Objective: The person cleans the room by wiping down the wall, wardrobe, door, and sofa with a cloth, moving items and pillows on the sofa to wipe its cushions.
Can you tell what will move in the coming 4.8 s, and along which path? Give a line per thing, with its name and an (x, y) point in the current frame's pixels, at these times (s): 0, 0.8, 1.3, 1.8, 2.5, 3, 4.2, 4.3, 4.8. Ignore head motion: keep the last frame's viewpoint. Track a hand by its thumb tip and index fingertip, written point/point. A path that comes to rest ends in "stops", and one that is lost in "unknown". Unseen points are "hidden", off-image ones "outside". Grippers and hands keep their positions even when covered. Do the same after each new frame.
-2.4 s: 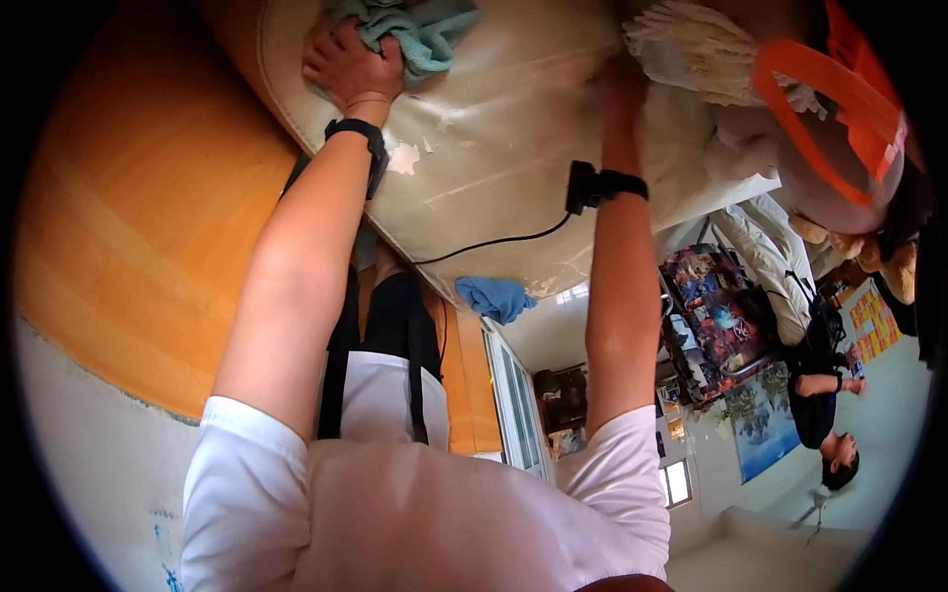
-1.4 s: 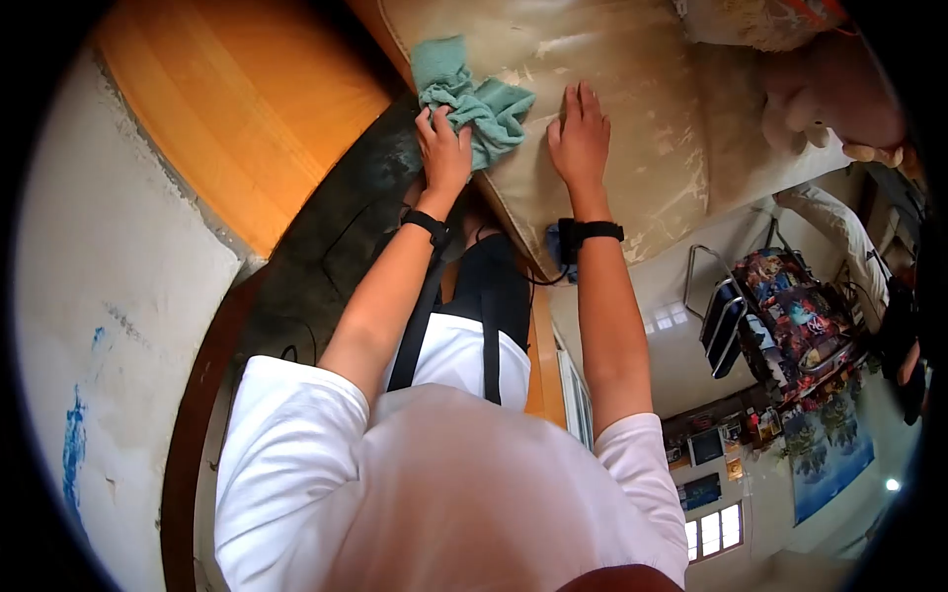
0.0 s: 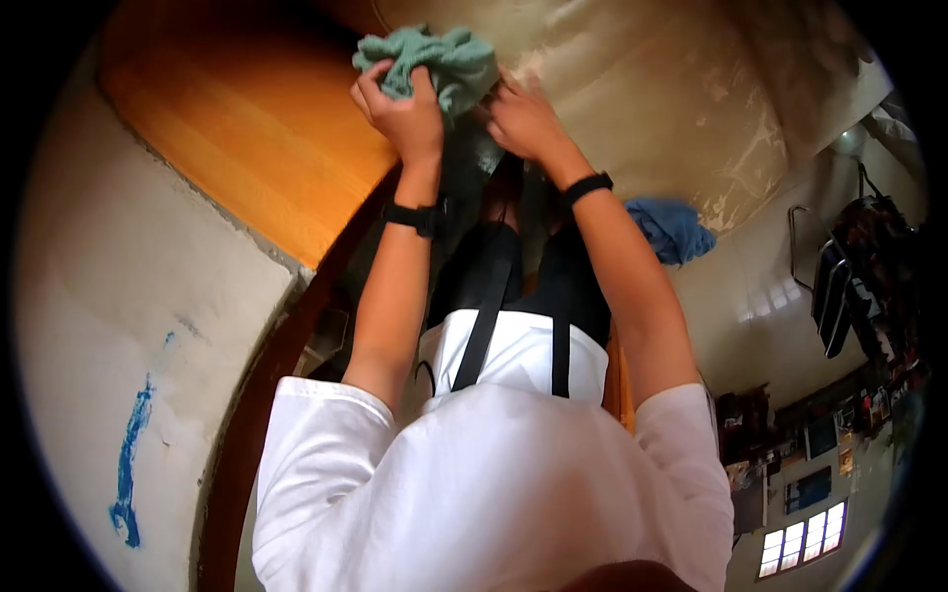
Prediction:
green cleaning cloth: (432, 67) (448, 75) (448, 65) (437, 42) (674, 54) outside (761, 144) (745, 118) (634, 56)
left hand: (418, 65)/(390, 60) (412, 63)/(400, 72) (412, 58)/(399, 65) (403, 42)/(384, 45) (646, 61)/(651, 17) outside outside outside outside
right hand: (496, 121)/(477, 94) (600, 39)/(615, 8) (568, 68)/(562, 37) (516, 116)/(506, 90) (697, 37)/(713, 29) (614, 0)/outside (749, 130)/(770, 149) (726, 110)/(752, 127) (616, 88)/(641, 64)

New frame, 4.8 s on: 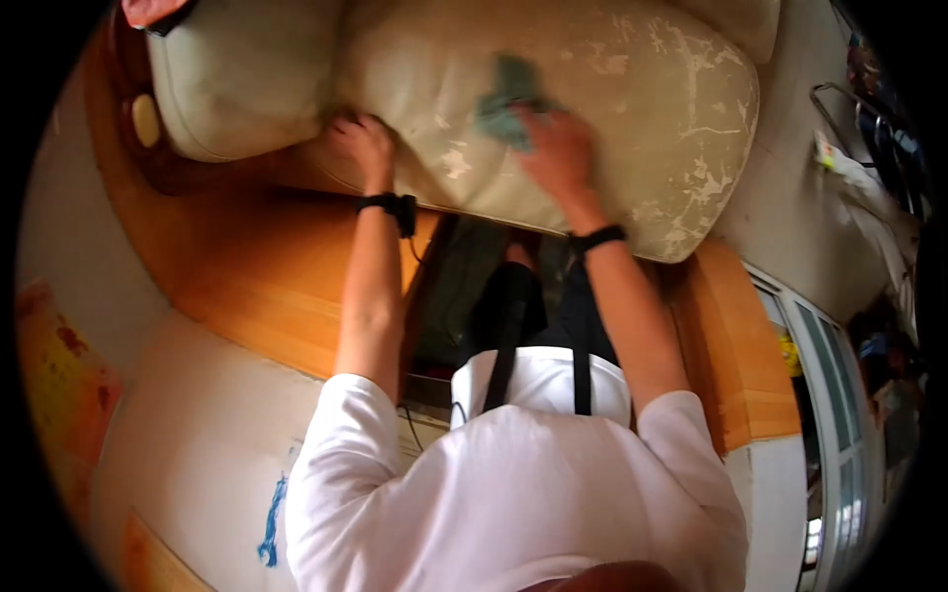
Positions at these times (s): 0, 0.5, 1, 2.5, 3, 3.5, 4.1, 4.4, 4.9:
green cleaning cloth: (511, 104) (727, 145) (730, 147) (738, 131) (703, 50) (660, 8) (750, 62) (717, 56) outside
left hand: (364, 112)/(345, 109) (594, 125)/(564, 81) (595, 124)/(560, 80) (723, 159)/(722, 118) (580, 39)/(554, 11) (581, 45)/(557, 13) (575, 47)/(557, 15) (551, 46)/(539, 19) (442, 61)/(417, 40)
right hand: (518, 142)/(520, 107) (704, 146)/(735, 151) (702, 147)/(734, 153) (733, 147)/(739, 112) (714, 58)/(714, 34) (674, 19)/(679, 3) (753, 76)/(757, 56) (734, 82)/(717, 45) (561, 12)/outside

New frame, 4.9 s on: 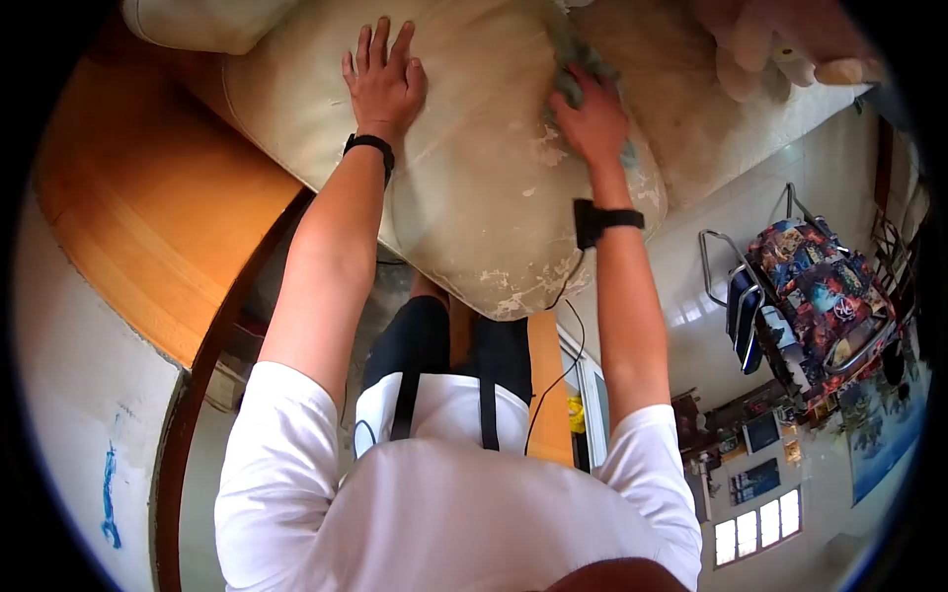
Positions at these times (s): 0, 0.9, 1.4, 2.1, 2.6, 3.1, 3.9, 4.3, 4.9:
green cleaning cloth: (581, 74) (604, 129) (606, 110) (614, 114) (569, 92) (564, 261) (613, 248) (571, 240) (447, 322)
left hand: (416, 59)/(412, 24) (410, 54)/(409, 16) (407, 52)/(408, 16) (403, 66)/(399, 26) (402, 65)/(397, 29) (447, 164)/(435, 134) (606, 268)/(589, 234) (521, 259)/(499, 240) (453, 319)/(435, 306)
right hand: (555, 90)/(574, 63) (591, 110)/(621, 109) (603, 72)/(614, 71) (599, 73)/(615, 65) (538, 113)/(570, 79) (552, 212)/(588, 208) (610, 224)/(620, 206) (581, 237)/(603, 197) (475, 334)/(459, 331)

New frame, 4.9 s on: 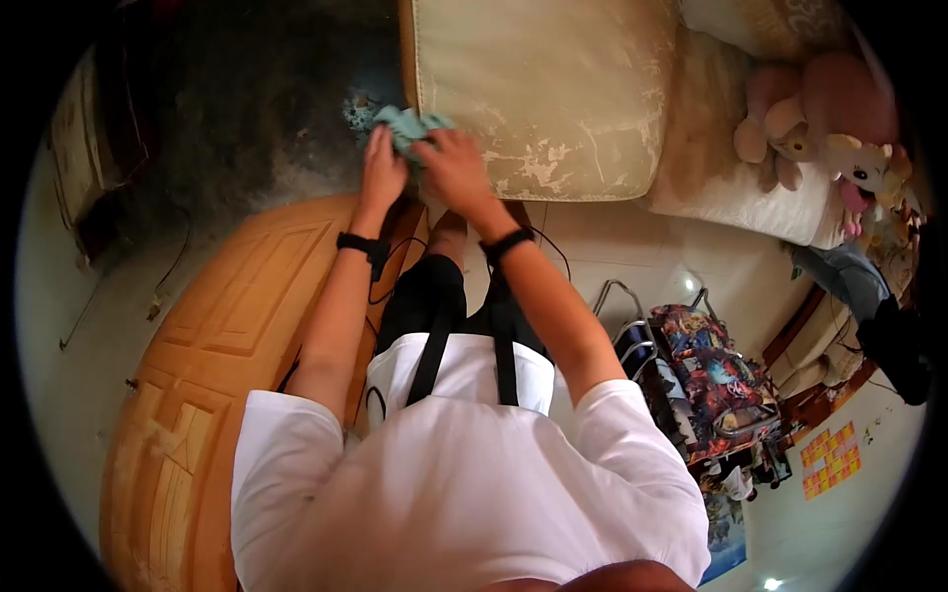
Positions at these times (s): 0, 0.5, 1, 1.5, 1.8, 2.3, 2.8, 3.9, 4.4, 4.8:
green cleaning cloth: (410, 130) (592, 103) (583, 98) (589, 97) (596, 110) (596, 110) (637, 141) (608, 140) (508, 175) (626, 173)
left hand: (401, 149)/(394, 124) (525, 62)/(518, 55) (506, 28)/(532, 38) (481, 30)/(525, 39) (473, 41)/(517, 54) (496, 49)/(535, 64) (614, 116)/(622, 89) (570, 166)/(577, 137) (456, 191)/(469, 167) (592, 207)/(599, 189)
right hand: (433, 160)/(422, 141) (617, 146)/(634, 137) (616, 133)/(631, 126) (583, 132)/(604, 112) (491, 131)/(494, 107) (512, 142)/(515, 132) (634, 240)/(640, 238) (611, 173)/(620, 155) (522, 213)/(528, 198) (639, 201)/(659, 181)

